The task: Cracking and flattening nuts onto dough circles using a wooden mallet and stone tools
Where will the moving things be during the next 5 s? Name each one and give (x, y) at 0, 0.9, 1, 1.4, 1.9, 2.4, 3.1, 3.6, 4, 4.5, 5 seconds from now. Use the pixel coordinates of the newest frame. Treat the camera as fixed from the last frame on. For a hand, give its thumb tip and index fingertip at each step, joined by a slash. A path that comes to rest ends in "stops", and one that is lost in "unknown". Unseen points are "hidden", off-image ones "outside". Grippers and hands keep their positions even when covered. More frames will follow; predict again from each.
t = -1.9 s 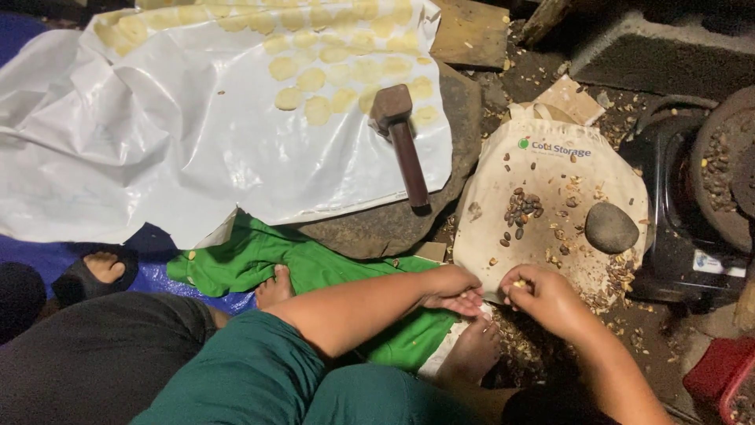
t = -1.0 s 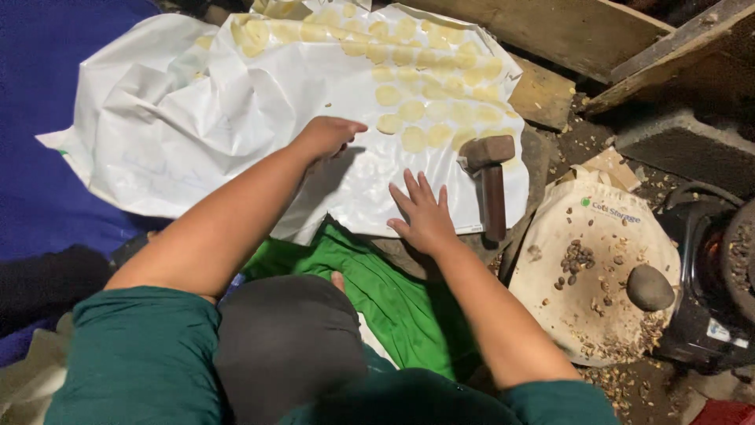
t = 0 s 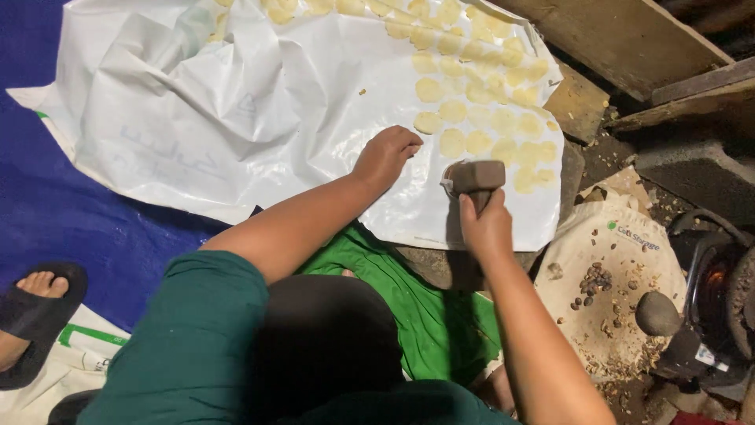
dark brown square-headed mallet: (477, 192) (439, 152) (447, 147) (438, 160) (444, 146) (464, 136) (429, 126) (489, 88) (420, 131) (413, 124) (413, 112)
left hand: (416, 150)/(420, 145) (382, 141)/(378, 138) (395, 147)/(391, 143) (388, 146)/(385, 144) (378, 146)/(382, 141) (394, 140)/(391, 136) (355, 147)/(367, 143) (388, 141)/(388, 137) (367, 151)/(362, 143) stops
right hand: (459, 197)/(484, 194) (429, 162)/(452, 158) (434, 150)/(456, 151) (428, 172)/(460, 163) (433, 158)/(457, 155) (438, 142)/(464, 149) (421, 139)/(447, 125) (475, 97)/(488, 105) (415, 143)/(435, 143) (412, 136)/(434, 133) (409, 126)/(430, 124)

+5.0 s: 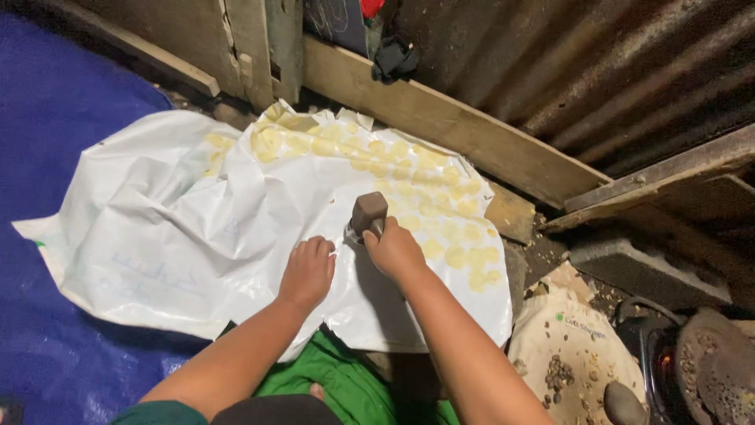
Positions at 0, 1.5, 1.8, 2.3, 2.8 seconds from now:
dark brown square-headed mallet: (372, 223) (390, 244) (406, 184) (378, 205) (403, 260)
left hand: (335, 257)/(332, 251) (344, 227)/(349, 226) (356, 232)/(360, 203) (341, 251)/(331, 227) (332, 255)/(326, 230)
right hand: (369, 234)/(387, 231) (387, 256)/(407, 257) (400, 204)/(425, 203) (376, 219)/(396, 215) (396, 268)/(417, 264)

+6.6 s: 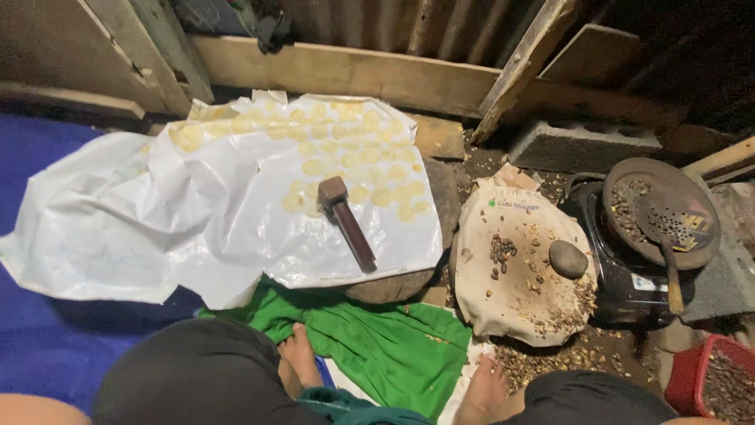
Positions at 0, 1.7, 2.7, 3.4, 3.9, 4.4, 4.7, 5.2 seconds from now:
round grey stone: (567, 260) (567, 260) (567, 260) (567, 260) (567, 260) (571, 268) (569, 268) (573, 289)

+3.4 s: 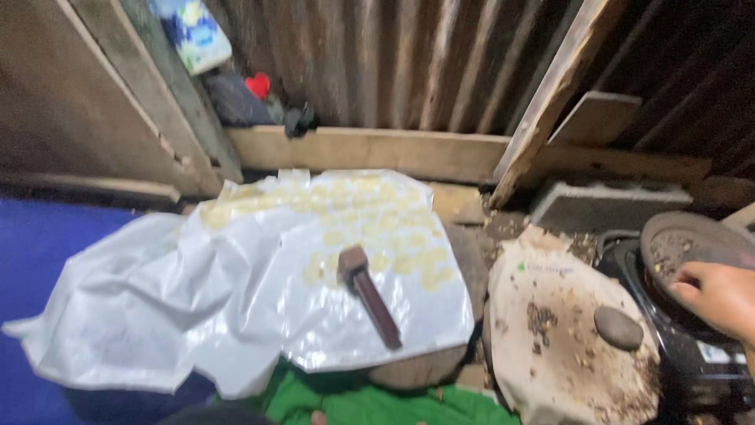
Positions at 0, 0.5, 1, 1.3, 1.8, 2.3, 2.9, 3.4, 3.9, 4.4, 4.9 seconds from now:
round grey stone: (618, 328) (618, 328) (619, 337) (620, 332) (639, 338) (627, 336) (609, 315) (594, 298) (598, 305) (586, 300) (590, 306)
right hand: (675, 287)/(679, 286) (588, 393)/(578, 361) (609, 372)/(621, 369) (608, 363)/(623, 328) (631, 350)/(625, 338) (602, 362)/(612, 345) (583, 335)/(591, 324) (573, 327)/(575, 305) (578, 328)/(581, 314) (567, 328)/(567, 307) (571, 339)/(570, 320)

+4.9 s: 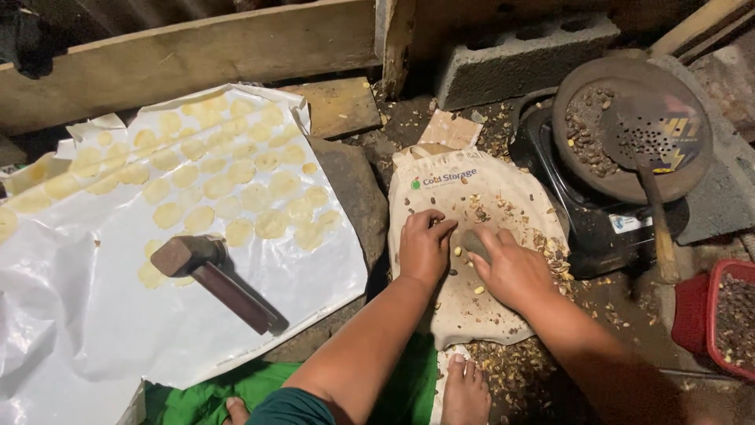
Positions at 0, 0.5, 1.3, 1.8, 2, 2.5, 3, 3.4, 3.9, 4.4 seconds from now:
round grey stone: (475, 244) (471, 229) (454, 238) (463, 223) (474, 245) (476, 221) (479, 240) (471, 220) (473, 238) (471, 224)
left hand: (449, 236)/(454, 230) (441, 237)/(447, 223) (444, 249)/(434, 224) (439, 237)/(438, 231) (453, 237)/(448, 233) (447, 235)/(450, 227) (454, 235)/(449, 231) (440, 238)/(444, 228) stops
right hand: (475, 256)/(475, 231) (467, 239)/(470, 214) (455, 246)/(454, 220) (462, 236)/(462, 216) (474, 254)/(472, 227) (474, 234)/(476, 208) (478, 248)/(481, 224) (464, 235)/(466, 210) (474, 245)/(474, 222) (469, 232)/(472, 212)

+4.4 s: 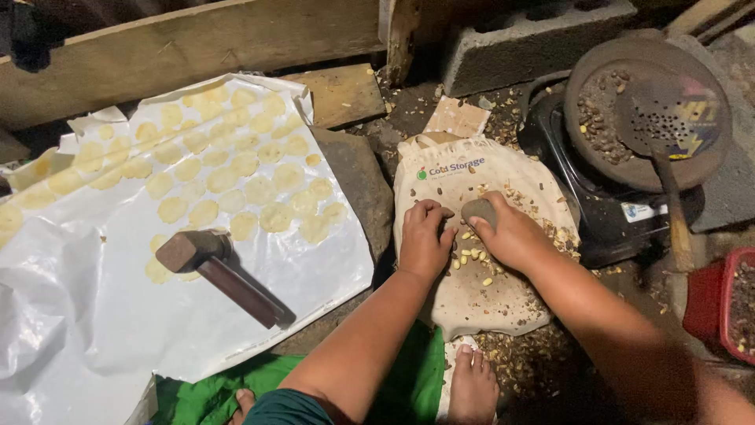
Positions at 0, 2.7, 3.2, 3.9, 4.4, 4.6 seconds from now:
round grey stone: (479, 215) (536, 215) stops
left hand: (454, 233)/(450, 218) (243, 390)/(261, 402) (240, 389)/(252, 402) (406, 382)/(402, 375) (463, 302)/(428, 239) (475, 301)/(437, 226)
right hand: (477, 224)/(481, 202) (491, 252)/(483, 243) (486, 252)/(487, 242) (470, 239)/(471, 231) (473, 267)/(473, 254) (476, 266)/(478, 254)

